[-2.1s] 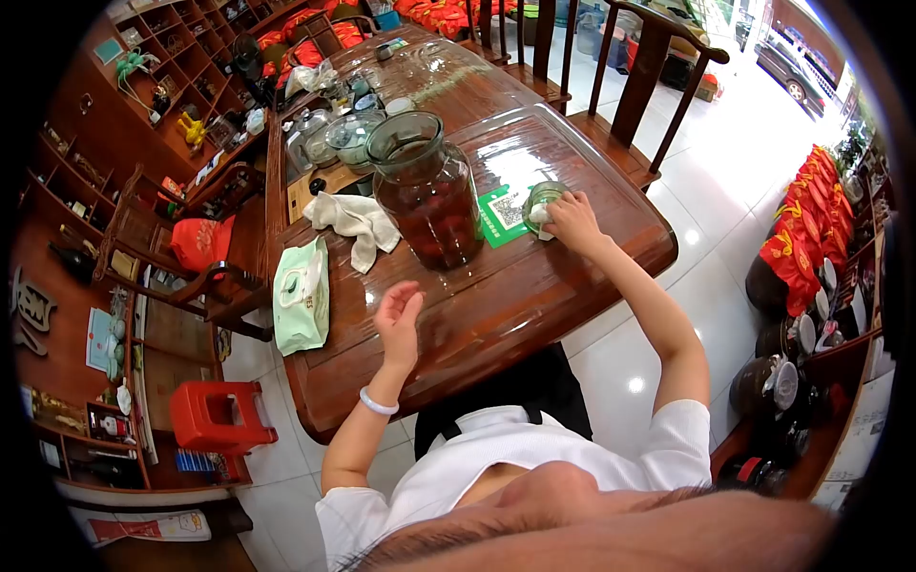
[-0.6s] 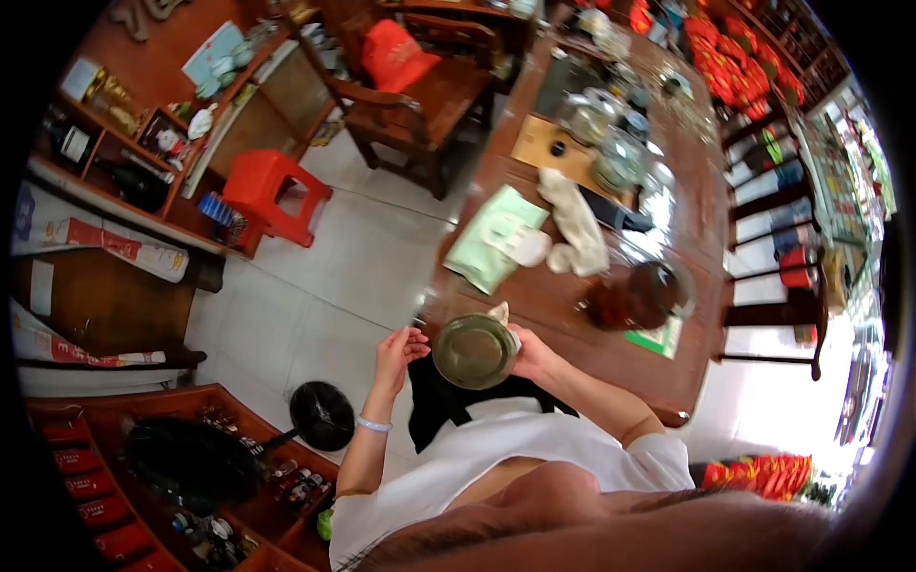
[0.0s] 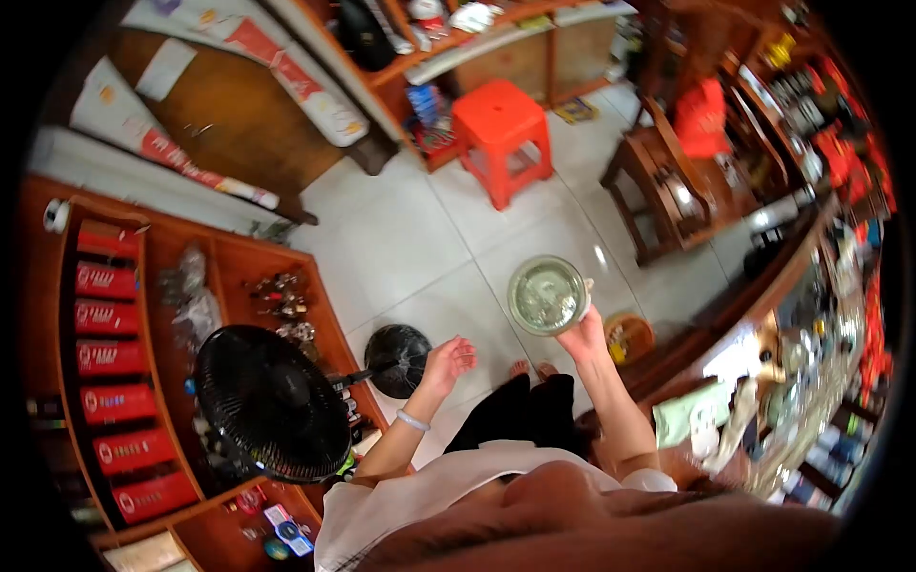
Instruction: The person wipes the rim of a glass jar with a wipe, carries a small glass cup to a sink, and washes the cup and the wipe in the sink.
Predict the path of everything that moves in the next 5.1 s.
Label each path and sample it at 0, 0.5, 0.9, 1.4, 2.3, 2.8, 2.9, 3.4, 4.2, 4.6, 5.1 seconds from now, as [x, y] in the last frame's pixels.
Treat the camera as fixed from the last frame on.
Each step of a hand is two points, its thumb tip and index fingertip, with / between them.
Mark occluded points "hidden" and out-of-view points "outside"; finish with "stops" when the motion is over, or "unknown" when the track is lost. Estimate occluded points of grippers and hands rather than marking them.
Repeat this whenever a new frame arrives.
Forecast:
small green glass cup: [547, 296] [448, 183] [289, 132] [219, 103] [180, 109] [184, 98] [188, 98] [197, 111] [196, 121] [203, 106] [206, 102]
white wipe: [588, 287] [472, 156] [296, 107] [223, 86] [178, 99] [183, 87] [187, 87] [198, 102] [197, 113] [205, 101] [214, 91]
wooden door with paper sign: [222, 117] [222, 117] [222, 117] [222, 117] [235, 68] [245, 80] stops
left hand: [457, 337]/[467, 343] [318, 200]/[326, 199] [242, 202]/[244, 199] [201, 125]/[204, 125] [205, 125]/[208, 126] [178, 123]/[170, 129] [174, 121]/[165, 130] [160, 143]/[153, 154] [144, 170]/[141, 174] [179, 132]/[179, 135] [202, 101]/[208, 99]
right hand: [578, 295]/[561, 283] [468, 164]/[456, 166] [296, 114]/[291, 121] [223, 89]/[220, 94] [179, 99]/[178, 104] [184, 89]/[182, 92] [188, 88]/[187, 91] [198, 102]/[198, 104] [198, 113]/[197, 116] [204, 102]/[204, 104] [214, 88]/[215, 89]

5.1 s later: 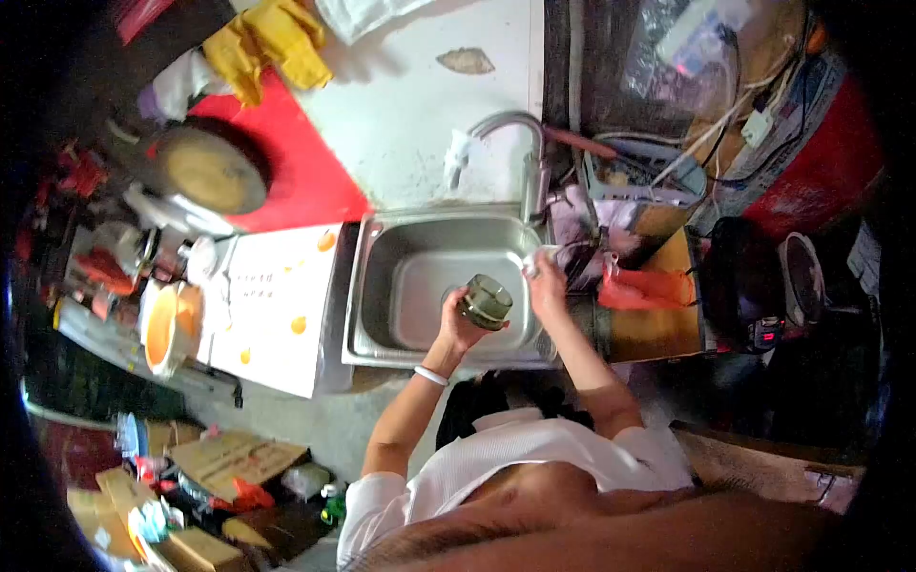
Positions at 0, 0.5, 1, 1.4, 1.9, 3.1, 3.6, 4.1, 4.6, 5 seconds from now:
small green glass cup: [485, 302] [470, 239] [465, 258] [462, 270] [474, 276] [473, 264] [467, 260] [464, 252] [451, 237] [458, 246]
white wipe: [534, 263] [573, 193] [457, 232] [450, 243] hidden [449, 226] [449, 232] [468, 229] [468, 241] [469, 233]
left hand: [463, 285]/[490, 282] [450, 212]/[477, 225] [453, 221]/[474, 243] [450, 233]/[474, 250] [463, 240]/[483, 259] [470, 262]/[465, 250] [463, 259]/[458, 239] [459, 255]/[457, 236] [443, 236]/[455, 227] [447, 237]/[459, 234]
right hand: [545, 253]/[535, 251] [570, 188]/[566, 191] [466, 231]/[464, 225] [454, 248]/[455, 247] [472, 257]/[474, 258] [456, 244]/[456, 239] [451, 240]/[453, 237] [474, 233]/[476, 234] [473, 251]/[475, 233] [468, 214]/[470, 230]

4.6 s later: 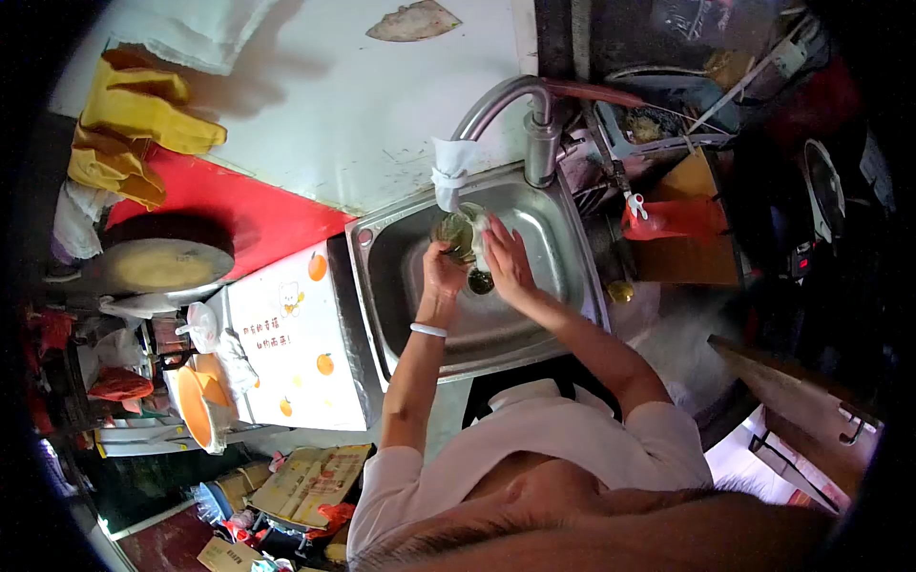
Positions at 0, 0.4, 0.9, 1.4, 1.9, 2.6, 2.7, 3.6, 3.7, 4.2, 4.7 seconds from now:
small green glass cup: [457, 237] [468, 244] [453, 246] [461, 251] [469, 249] [473, 252] [466, 254] [482, 259] [477, 260] [490, 247] [477, 253]
white wipe: [479, 240] [477, 229] [473, 216] [471, 217] [475, 219] [478, 221] [479, 221] [465, 229] [468, 228] [479, 224] [491, 219]
left hand: [447, 242]/[456, 222] [452, 239]/[465, 229] [440, 242]/[454, 228] [447, 242]/[459, 238] [456, 239]/[470, 233] [456, 243]/[472, 234] [450, 243]/[467, 232] [472, 260]/[439, 217] [471, 262]/[434, 222] [475, 276]/[454, 212] [484, 252]/[465, 247]
right hand: [489, 250]/[485, 228] [469, 207]/[474, 217] [461, 243]/[472, 231] [461, 225]/[473, 229] [466, 215]/[478, 224] [468, 207]/[474, 219] [469, 244]/[479, 226] [482, 223]/[468, 227] [497, 234]/[482, 229] [499, 223]/[492, 233] [473, 245]/[480, 224]

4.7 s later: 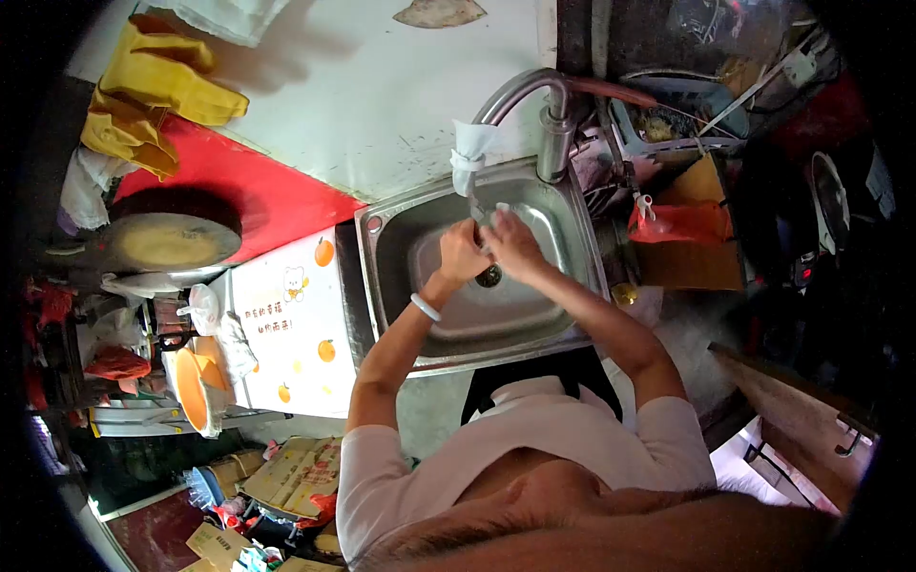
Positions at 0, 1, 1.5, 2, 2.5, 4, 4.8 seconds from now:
small green glass cup: [487, 243] [476, 247] [481, 236] [473, 240] [474, 240] [463, 240] [494, 245]
white wipe: [502, 210] [499, 218] [497, 222] hidden hidden [454, 238] [498, 223]
left hand: [494, 243]/[475, 237] [484, 238]/[467, 242] [491, 248]/[470, 249] [487, 246]/[466, 246] [484, 245]/[461, 244] [484, 242]/[469, 231] [470, 235]/[479, 230]
right hand: [484, 234]/[491, 214] [470, 234]/[479, 217] [496, 220]/[494, 213] [474, 245]/[481, 245] [481, 225]/[492, 222] [460, 246]/[464, 242] [494, 200]/[478, 213]

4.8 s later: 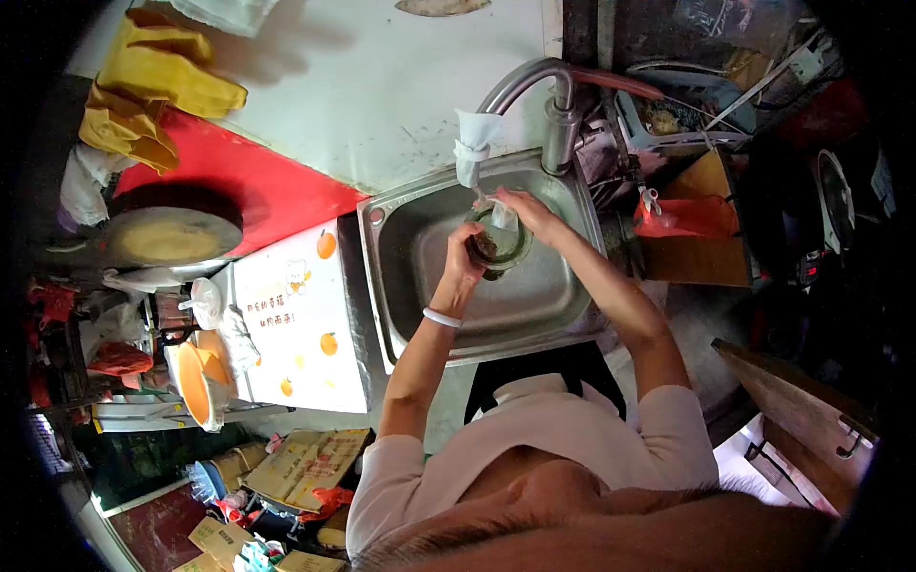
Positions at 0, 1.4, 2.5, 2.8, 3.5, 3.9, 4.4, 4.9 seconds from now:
small green glass cup: [498, 237] [474, 218] [469, 207] [478, 218] [483, 211] [482, 228] [488, 238] [508, 239]
white wipe: [502, 214] [466, 259] [488, 207] [484, 181] [507, 214] [471, 204] [501, 228] [505, 203]
left hand: [474, 227]/[483, 222] [448, 219]/[464, 212] [459, 203]/[477, 194] [460, 212]/[476, 204] [456, 200]/[474, 196] [466, 210]/[479, 210] [471, 213]/[483, 215] [495, 219]/[507, 228]
right hand: [498, 192]/[482, 204] [476, 264]/[468, 238] [479, 219]/[503, 186] [493, 165]/[481, 180] [513, 226]/[517, 200] [475, 202]/[490, 180] [481, 219]/[486, 189] [514, 196]/[502, 210]

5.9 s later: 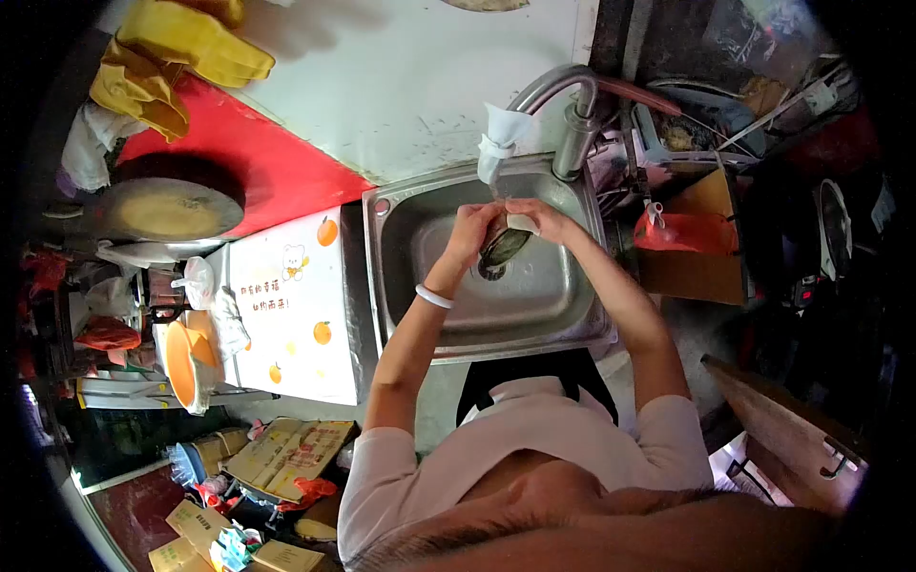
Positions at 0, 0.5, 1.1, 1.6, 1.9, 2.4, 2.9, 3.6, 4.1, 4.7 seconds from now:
white wipe: [521, 223] [509, 231] [502, 228] [489, 222] [495, 239] [487, 207] [492, 215] [498, 227] [509, 219] [526, 238]
left hand: [500, 200]/[506, 220] [473, 222]/[513, 221] [485, 218]/[501, 210] [474, 216]/[479, 212] [475, 210]/[496, 213] [474, 210]/[470, 203] [484, 210]/[502, 211] [479, 219]/[504, 228] [470, 220]/[490, 222] [473, 227]/[499, 223]
right hand: [511, 203]/[496, 211] [514, 213]/[515, 222] [514, 228]/[522, 228] [486, 218]/[496, 224] [499, 233]/[505, 228] [485, 192]/[509, 188] [499, 202]/[500, 201] [490, 222]/[495, 220] [487, 207]/[496, 208] [510, 226]/[512, 224]

